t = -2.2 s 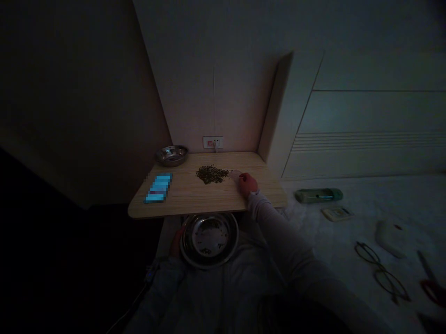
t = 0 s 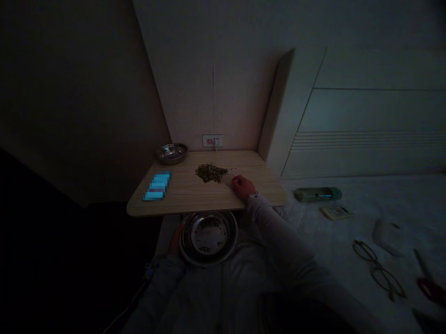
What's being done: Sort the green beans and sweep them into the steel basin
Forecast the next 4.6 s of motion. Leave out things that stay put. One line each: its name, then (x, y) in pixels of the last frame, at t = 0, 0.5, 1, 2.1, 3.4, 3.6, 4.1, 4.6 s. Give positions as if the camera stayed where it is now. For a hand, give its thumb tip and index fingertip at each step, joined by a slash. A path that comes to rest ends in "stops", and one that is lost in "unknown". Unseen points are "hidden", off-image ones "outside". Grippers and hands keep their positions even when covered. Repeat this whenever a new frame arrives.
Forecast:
clear plastic scraper: (229, 180) (225, 185) (226, 184) (227, 182) (221, 190) (221, 190) (220, 196) (217, 202)
small batch of green beans: (220, 180) (216, 186) (216, 185) (216, 185) (214, 189) (214, 190) (215, 196) (213, 201)
right hand: (233, 182)/(232, 181) (231, 187)/(229, 186) (233, 186)/(231, 186) (232, 181)/(230, 180) (230, 192)/(227, 191) (231, 192)/(229, 191) (230, 196)/(228, 196) (226, 202)/(224, 202)

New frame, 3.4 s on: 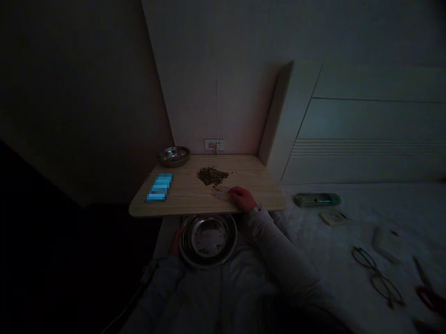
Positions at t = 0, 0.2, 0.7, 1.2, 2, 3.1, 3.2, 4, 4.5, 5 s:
clear plastic scraper: (222, 193) (222, 193) (221, 199) (218, 204) (219, 190) (214, 197) (214, 197) (208, 201) (211, 205) (212, 199)
small batch of green beans: (215, 192) (215, 193) (216, 199) (214, 203) hidden hidden hidden hidden hidden hidden
right hand: (231, 195)/(228, 194) (232, 195)/(229, 195) (230, 199)/(228, 199) (227, 205)/(225, 205) (225, 190)/(223, 191) (222, 196)/(221, 197) (221, 195)/(220, 197) (216, 198)/(215, 200) (217, 201)/(215, 203) (220, 196)/(218, 198)

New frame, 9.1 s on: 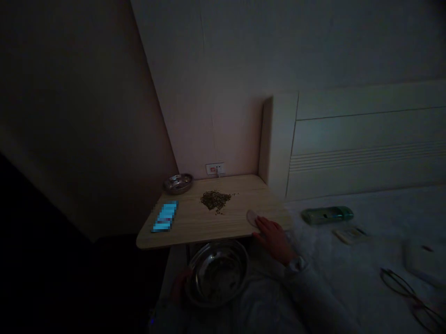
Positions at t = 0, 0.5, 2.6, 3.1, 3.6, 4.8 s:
large steel basin: (217, 273) (232, 294) (191, 282) (218, 261) stops
clear plastic scraper: (253, 218) (253, 217) (254, 218) (253, 218) (253, 223) (229, 205)
left hand: (193, 270)/(190, 271) (196, 292)/(201, 283) (172, 278)/(173, 271) (205, 273)/(205, 266) (205, 271)/(206, 263) (202, 264)/(203, 262)
right hand: (255, 233)/(254, 220) (255, 233)/(255, 220) (255, 233)/(256, 220) (255, 233)/(256, 220) (257, 235)/(256, 225) (233, 203)/(230, 200)

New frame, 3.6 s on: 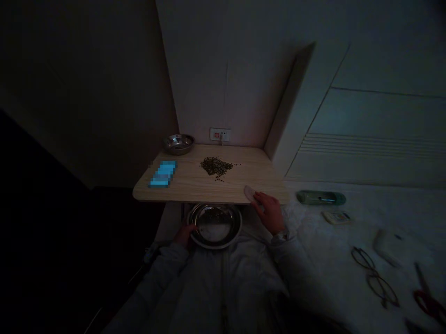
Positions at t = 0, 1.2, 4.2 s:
clear plastic scraper: (250, 194) (229, 174) (219, 182)
right hand: (253, 204)/(253, 196) (234, 173)/(231, 169) (228, 182)/(223, 177)

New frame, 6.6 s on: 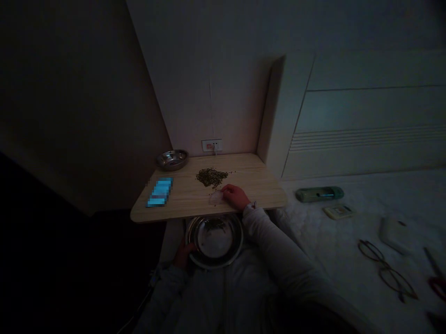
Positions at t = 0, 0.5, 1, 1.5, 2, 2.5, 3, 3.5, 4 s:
clear plastic scraper: (216, 197) (216, 202) (219, 197) (221, 190) (222, 191) (219, 186) (216, 187) stops
left hand: (198, 247)/(199, 231) (197, 241)/(197, 237) (197, 238)/(196, 234) stops
right hand: (225, 194)/(221, 193) (224, 197)/(221, 197) (226, 194)/(223, 194) (227, 187)/(228, 188) (233, 188)/(228, 188) (224, 184)/(220, 181) (223, 185)/(219, 182) (223, 187)/(218, 184) (223, 188)/(219, 185)

